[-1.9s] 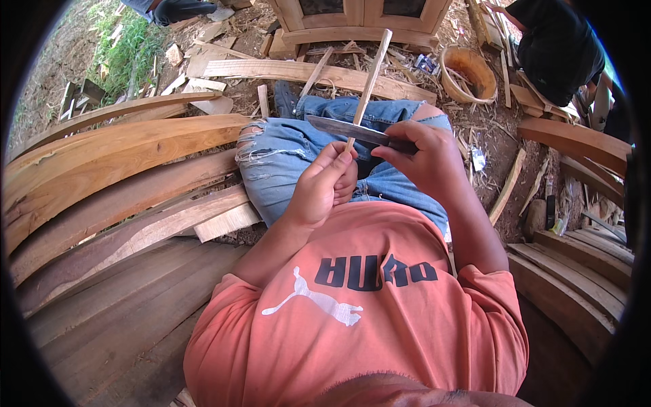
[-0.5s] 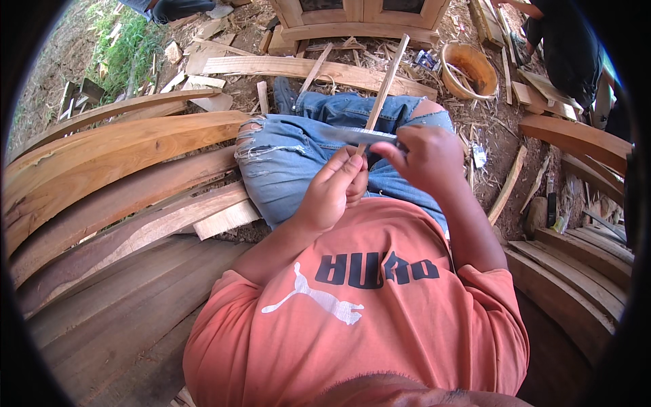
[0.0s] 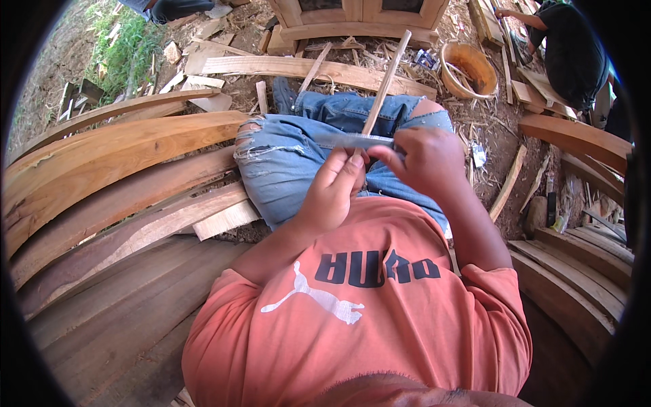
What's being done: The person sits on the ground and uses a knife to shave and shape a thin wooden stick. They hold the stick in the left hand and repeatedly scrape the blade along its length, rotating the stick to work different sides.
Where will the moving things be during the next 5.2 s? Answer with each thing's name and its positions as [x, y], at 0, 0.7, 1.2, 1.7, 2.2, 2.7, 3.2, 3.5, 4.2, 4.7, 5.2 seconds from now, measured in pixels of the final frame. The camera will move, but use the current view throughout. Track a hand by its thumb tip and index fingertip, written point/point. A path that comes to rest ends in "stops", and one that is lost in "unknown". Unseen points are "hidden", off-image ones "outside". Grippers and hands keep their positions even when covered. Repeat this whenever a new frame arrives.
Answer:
thin wooden stick: [384, 89] [383, 88] [374, 95] [376, 84] [371, 98] [376, 90] [375, 93] [374, 95] [374, 97] [378, 95] [383, 101]
knife with dark handle: [366, 142] [364, 146] [384, 109] [386, 98] [448, 61] [368, 132] [383, 109] [380, 118] [392, 103] [380, 119] [406, 88]
left hand: [356, 157]/[368, 162] [354, 161]/[360, 159] [352, 156]/[358, 155] [350, 145]/[360, 146] [345, 154]/[355, 156] [351, 147]/[358, 154] [350, 154]/[358, 160] [350, 157]/[357, 163] stops
right hand: [374, 149]/[411, 155] [371, 151]/[408, 156] [385, 124]/[422, 135] [386, 116]/[427, 128] [445, 80]/[466, 102] [377, 136]/[411, 144] [385, 126]/[419, 138] [382, 136]/[415, 145] [392, 120]/[425, 134] [385, 131]/[421, 141] [403, 107]/[436, 122]

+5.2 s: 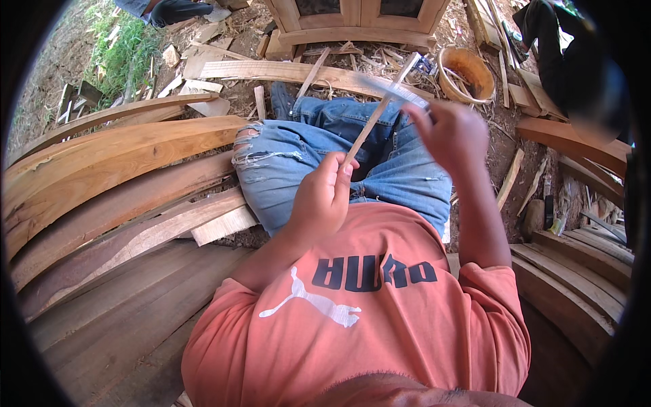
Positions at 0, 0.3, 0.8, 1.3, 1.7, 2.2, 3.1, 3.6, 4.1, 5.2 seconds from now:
knife with dark handle: [403, 95] [418, 86] [423, 86] [375, 133] [365, 142] [366, 142] [385, 121] [439, 81] [405, 96] [362, 153]
left hand: [347, 168]/[350, 168] [339, 168]/[339, 162] [336, 168]/[335, 161] [338, 166]/[337, 160] [345, 167]/[342, 162] [344, 162]/[342, 155] [345, 149]/[358, 155] [343, 160]/[355, 165] [348, 169]/[359, 171] [350, 160]/[361, 163]
right hand: [400, 114]/[432, 128] [411, 103]/[437, 123] [418, 105]/[441, 127] [390, 133]/[418, 148] [370, 154]/[403, 166] [373, 153]/[407, 168] [385, 132]/[424, 141] [440, 102]/[456, 116] [412, 107]/[440, 125] [367, 162]/[403, 167]

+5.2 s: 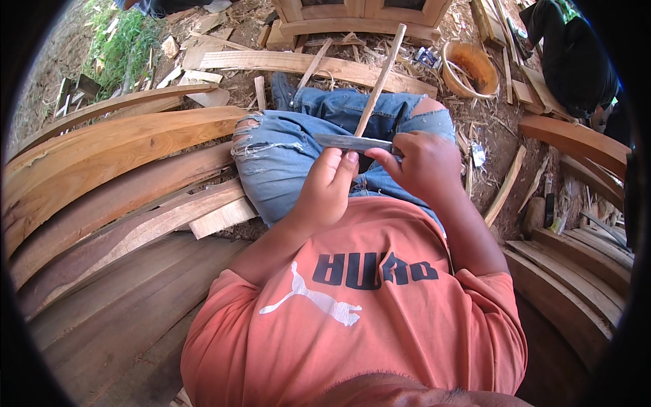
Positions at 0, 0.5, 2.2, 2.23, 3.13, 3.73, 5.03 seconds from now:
thin wooden stick: [377, 90] [379, 98] [376, 85] [378, 88] [384, 99] [394, 119] [370, 92]
knife with dark handle: [366, 144] [453, 57] [374, 140] [377, 130] [377, 136] [430, 81] [367, 128]
left hand: [354, 152]/[364, 154] [355, 163]/[366, 157] [363, 156]/[374, 145] [364, 156]/[374, 145] [363, 171]/[370, 153] [363, 178]/[370, 156] [351, 145]/[361, 143]
right hand: [371, 154]/[408, 160] [449, 73]/[470, 99] [384, 148]/[414, 159] [385, 145]/[416, 156] [386, 147]/[420, 151] [397, 110]/[393, 112] [374, 141]/[404, 150]

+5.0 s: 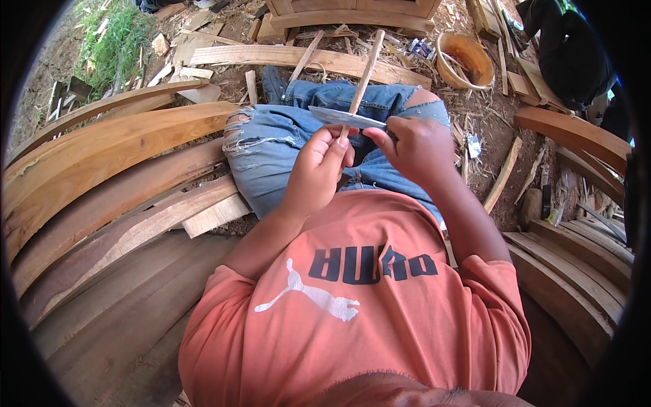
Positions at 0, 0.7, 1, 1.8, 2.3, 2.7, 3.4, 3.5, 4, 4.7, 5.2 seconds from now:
knife with dark handle: [360, 121] [367, 118] [403, 72] [438, 50] [365, 118] [465, 39] [358, 132] [361, 125] [363, 109] [371, 109] [350, 140]
left hand: [344, 139]/[355, 137] [346, 144]/[357, 139] [345, 149]/[357, 144] [342, 151]/[354, 143] [342, 137]/[355, 133] [341, 149]/[355, 143] [339, 143]/[351, 145] [340, 140]/[353, 144] [338, 139]/[353, 134] [345, 147]/[357, 154] [341, 144]/[355, 139]
right hand: [368, 135]/[399, 143] [374, 130]/[406, 140] [410, 90]/[433, 105] [442, 76]/[447, 101] [372, 132]/[407, 141] [460, 55]/[471, 76] [366, 142]/[400, 151] [369, 135]/[404, 140] [375, 127]/[400, 125] [376, 120]/[408, 131] [358, 149]/[393, 157]

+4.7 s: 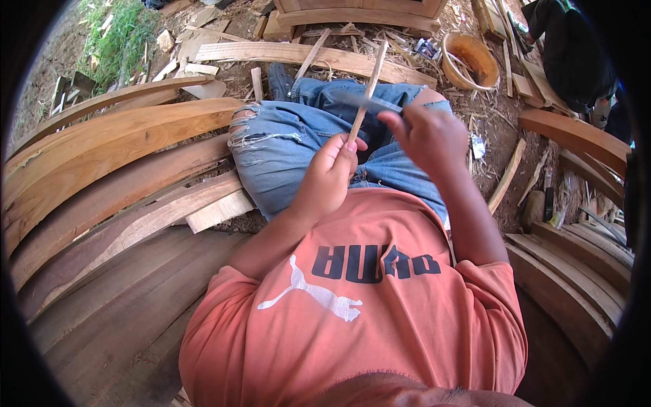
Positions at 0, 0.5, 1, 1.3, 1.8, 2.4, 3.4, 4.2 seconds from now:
thin wooden stick: [368, 93] [363, 82] [363, 82] [365, 90] [369, 79] [373, 81] [367, 76] [372, 79]
knife with dark handle: [378, 106] [356, 136] [361, 132] [400, 82] [359, 137] [367, 128] [361, 133] [359, 137]
left hand: [352, 143]/[363, 150] [348, 139]/[361, 136] [351, 142]/[364, 135] [354, 148]/[365, 139] [354, 145]/[368, 128] [354, 141]/[365, 150] [350, 144]/[357, 129] [353, 146]/[364, 133]
right hand: [383, 117]/[415, 129] [365, 145]/[399, 154] [369, 142]/[404, 151] [401, 98]/[431, 117] [370, 150]/[400, 157] [374, 137]/[408, 145] [369, 144]/[403, 149] [368, 148]/[401, 153]

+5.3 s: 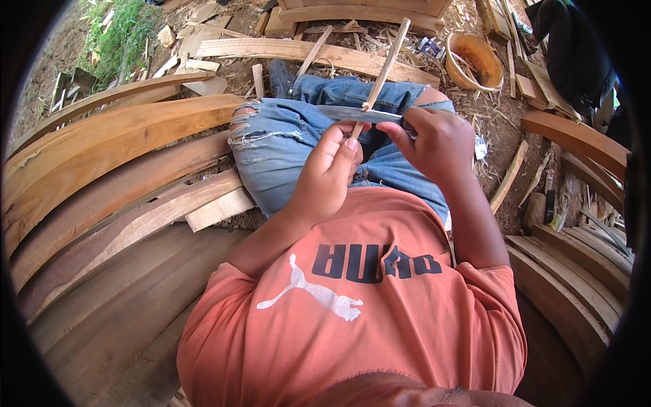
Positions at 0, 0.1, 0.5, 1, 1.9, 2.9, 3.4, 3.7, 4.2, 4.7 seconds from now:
thin wooden stick: [380, 79] [384, 85] [376, 79] [382, 85] [358, 95] [376, 83] [348, 78] [380, 112] [386, 86] [390, 92]
knife with dark handle: [373, 116] [417, 66] [384, 107] [380, 116] [469, 23] [497, 52] [493, 56] [492, 43] [410, 86] [391, 102]
left hand: [355, 139]/[368, 131] [358, 147]/[371, 138] [350, 136]/[365, 130] [353, 141]/[366, 139] [335, 136]/[356, 134] [289, 90]/[314, 84] [337, 85]/[351, 68] [223, 155]/[356, 99] [373, 123]/[382, 117] [378, 126]/[388, 120]
right hand: [380, 126]/[417, 134] [422, 84]/[449, 99] [389, 121]/[428, 132] [386, 128]/[423, 139] [480, 44]/[481, 57] [466, 62]/[449, 72] [447, 74]/[436, 69] [465, 72]/[450, 68] [412, 104]/[435, 111] [398, 115]/[423, 126]

